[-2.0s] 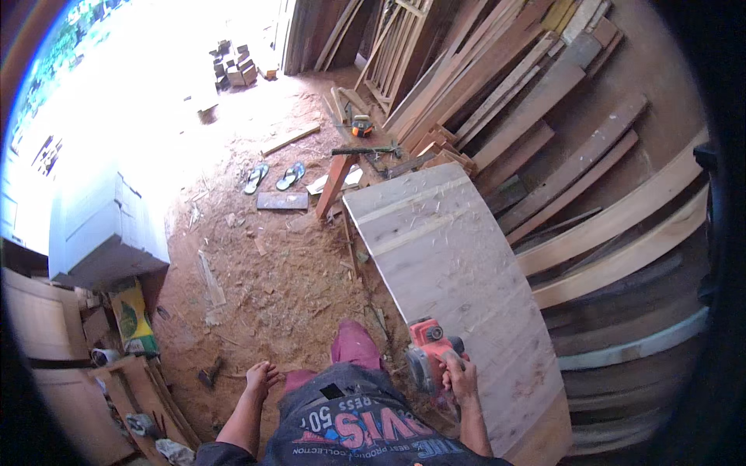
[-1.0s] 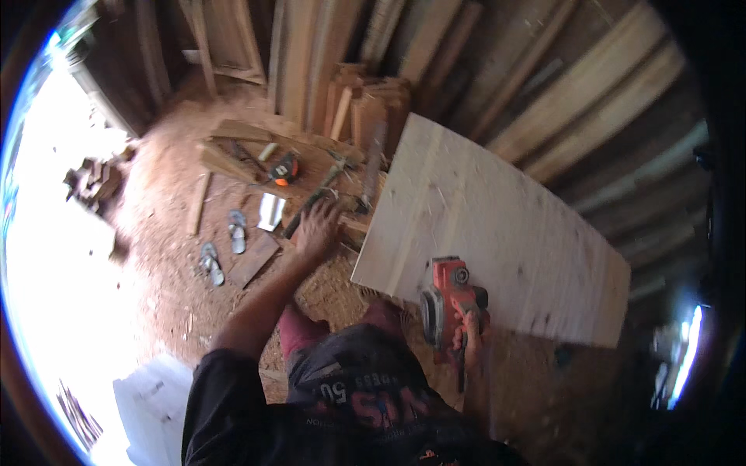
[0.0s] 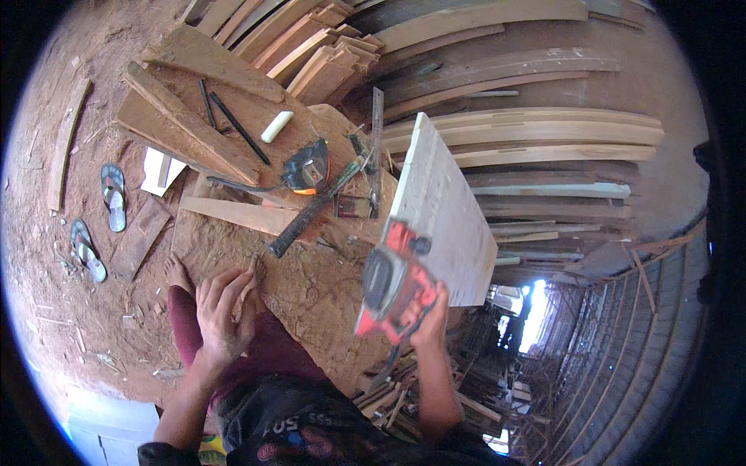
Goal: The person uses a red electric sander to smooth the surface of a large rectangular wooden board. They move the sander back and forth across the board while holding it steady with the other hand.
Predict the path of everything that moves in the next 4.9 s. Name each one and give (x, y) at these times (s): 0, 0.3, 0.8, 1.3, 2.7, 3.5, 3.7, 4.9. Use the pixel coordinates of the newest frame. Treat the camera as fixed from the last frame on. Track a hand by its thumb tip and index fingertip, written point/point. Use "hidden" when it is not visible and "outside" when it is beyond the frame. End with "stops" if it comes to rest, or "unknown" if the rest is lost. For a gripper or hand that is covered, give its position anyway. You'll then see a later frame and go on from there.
red electric planer (sander): (396, 285) (427, 203) (399, 271) (438, 130) (386, 311) (431, 147) (411, 252) (419, 267)
left hand: (252, 294)/(251, 274) (239, 308)/(237, 291) (309, 305)/(309, 289) (375, 302)/(367, 283) (279, 305)/(276, 288) (364, 306)/(352, 291) (358, 292)/(350, 282) (339, 298)/(330, 281)
right hand: (444, 280)/(419, 291) (471, 192)/(452, 208) (446, 273)/(421, 287) (481, 114)/(462, 123) (429, 320)/(405, 331) (469, 136)/(451, 149) (443, 252)/(423, 269) (436, 268)/(420, 284)

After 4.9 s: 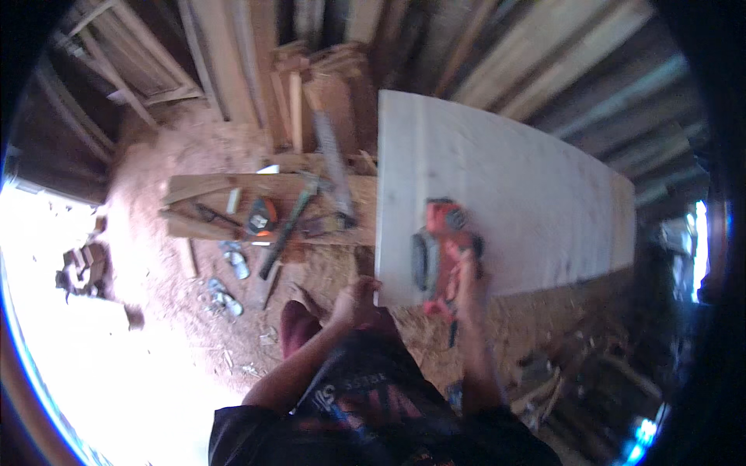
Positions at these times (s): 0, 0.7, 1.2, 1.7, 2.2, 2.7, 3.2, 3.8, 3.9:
red electric planer (sander): (445, 256) (457, 245) (476, 267) (462, 281) (463, 285) (484, 284) (454, 275) (429, 267) (427, 267)
white wax stick: (233, 200) (233, 200) (296, 223) (377, 250) (453, 274) (467, 279) (536, 308) (476, 300) (472, 304)
left hand: (384, 298)/(377, 283) (374, 289)/(373, 278) (235, 202)/(217, 193) (230, 168)/(233, 163) (441, 269)/(436, 266) (453, 306)/(453, 280) (423, 273)/(421, 270) (407, 269)/(418, 268) (405, 270)/(417, 269)
right hand: (468, 253)/(454, 275) (478, 246)/(464, 253) (480, 282)/(488, 261) (466, 274)/(481, 258) (445, 287)/(452, 268) (463, 290)/(474, 277) (524, 312)/(526, 305) (485, 311)/(484, 300) (482, 315)/(482, 304)

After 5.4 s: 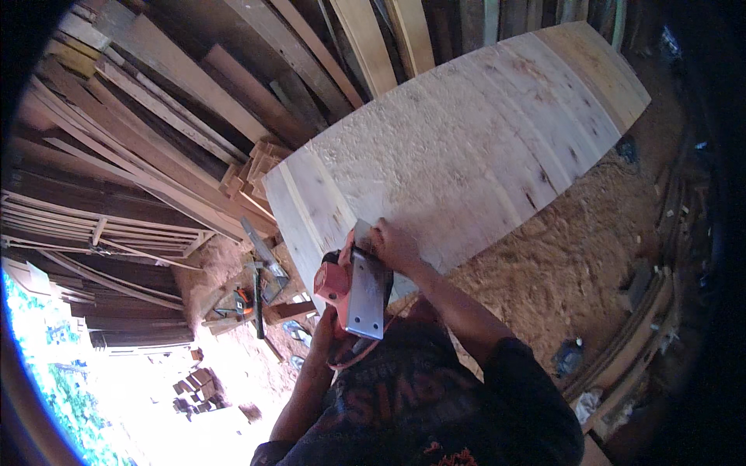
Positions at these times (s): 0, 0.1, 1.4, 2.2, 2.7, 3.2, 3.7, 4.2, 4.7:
red electric planer (sander): (353, 285) (353, 284) (391, 236) (321, 278) (394, 246) (358, 294) (352, 309) (309, 232) (308, 259)
white wax stick: hidden hidden (445, 251) (276, 295) (232, 304) (220, 308) stops
left hand: (332, 303)/(349, 300) (332, 303)/(349, 300) (415, 266)/(383, 255) (253, 309)/(255, 307) (226, 299)/(224, 302) (299, 327)/(301, 322) (336, 312)/(350, 310) (335, 314)/(350, 310) (328, 332)/(339, 328)
right hand: (374, 233)/(379, 230) (376, 234)/(381, 232) (455, 258)/(454, 248) (309, 304)/(310, 274) (404, 226)/(405, 237) (366, 292)/(367, 302) (358, 311)/(362, 303) (299, 212)/(312, 219) (296, 238)/(311, 245)

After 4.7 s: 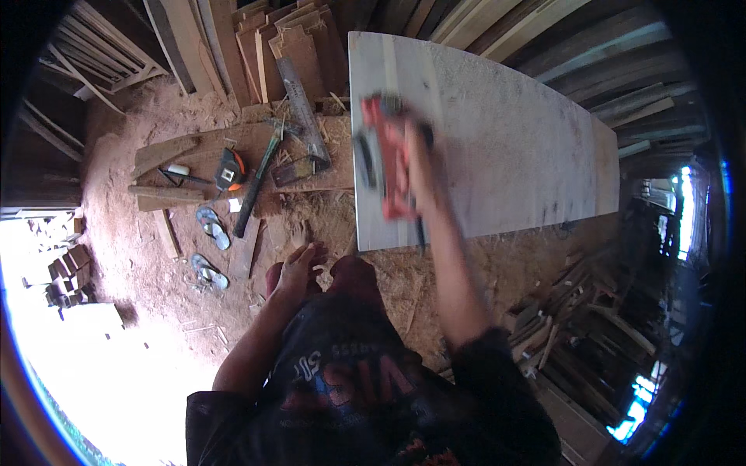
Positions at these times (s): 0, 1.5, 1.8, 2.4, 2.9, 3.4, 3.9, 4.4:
red electric planer (sander): (390, 157) (439, 115) (449, 252) (466, 183) (471, 114) (487, 230) (497, 205) (497, 113)
left hand: (312, 247)/(322, 245) (349, 225)/(348, 223) (348, 227)/(347, 223) (344, 231)/(342, 227) (344, 234)/(332, 217) (398, 177)/(386, 140) (394, 175)/(384, 138) (392, 175)/(379, 138)
right hand: (411, 129)/(390, 142) (462, 90)/(436, 106) (472, 242)/(452, 244) (491, 168)/(462, 180) (494, 92)/(464, 107) (507, 232)/(488, 243) (514, 201)/(494, 207) (516, 94)/(490, 110)

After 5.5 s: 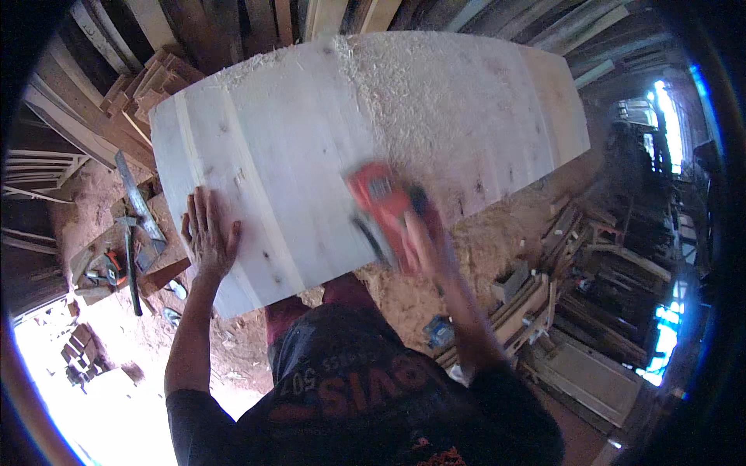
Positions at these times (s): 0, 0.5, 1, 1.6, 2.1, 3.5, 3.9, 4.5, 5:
red electric planer (sander): (390, 218) (351, 93) (418, 243) (394, 146) (400, 137) (456, 227) (412, 92) (426, 219) (394, 172)
left hand: (235, 223)/(209, 192) (235, 222)/(207, 192) (236, 225)/(207, 195) (235, 224)/(207, 194) (236, 226)/(206, 196) (300, 184)/(275, 154) (300, 185)/(274, 153) (261, 286)/(272, 252) (263, 282)/(275, 248)
right hand: (409, 209)/(396, 220) (366, 48)/(356, 86) (439, 248)/(429, 247) (414, 125)/(411, 155) (417, 106)/(393, 126) (477, 226)/(466, 247) (430, 54)/(407, 76) (448, 215)/(429, 220) (413, 141)/(399, 171)

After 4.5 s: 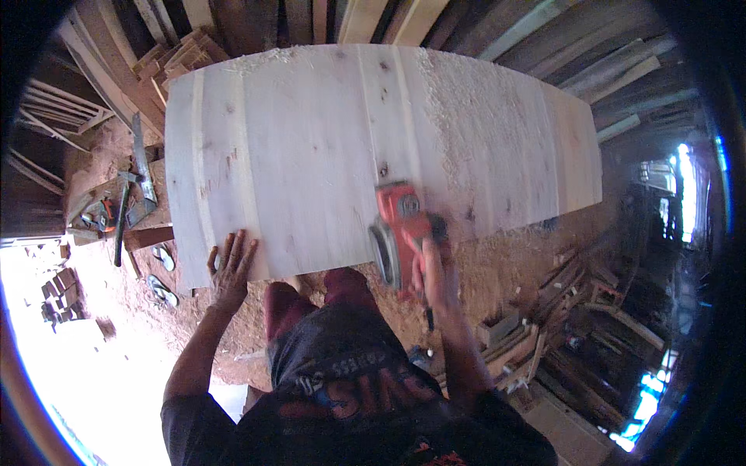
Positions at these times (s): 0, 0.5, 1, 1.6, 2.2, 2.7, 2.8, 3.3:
red electric planer (sander): (406, 236) (381, 182) (354, 142) (349, 268) (325, 187) (291, 123) (284, 92) (267, 270)
left hand: (236, 270)/(252, 239) (238, 266)/(256, 235) (241, 271)/(256, 236) (193, 270)/(199, 264) (234, 343)/(240, 342) (209, 322)/(214, 313) (217, 331)/(222, 324) (182, 325)/(187, 322)
right hand: (428, 236)/(411, 240) (403, 154)/(388, 183) (370, 97)/(353, 116) (373, 266)/(355, 269) (348, 151)/(345, 190) (298, 74)/(290, 98) (291, 40)/(287, 67) (282, 264)/(275, 265)

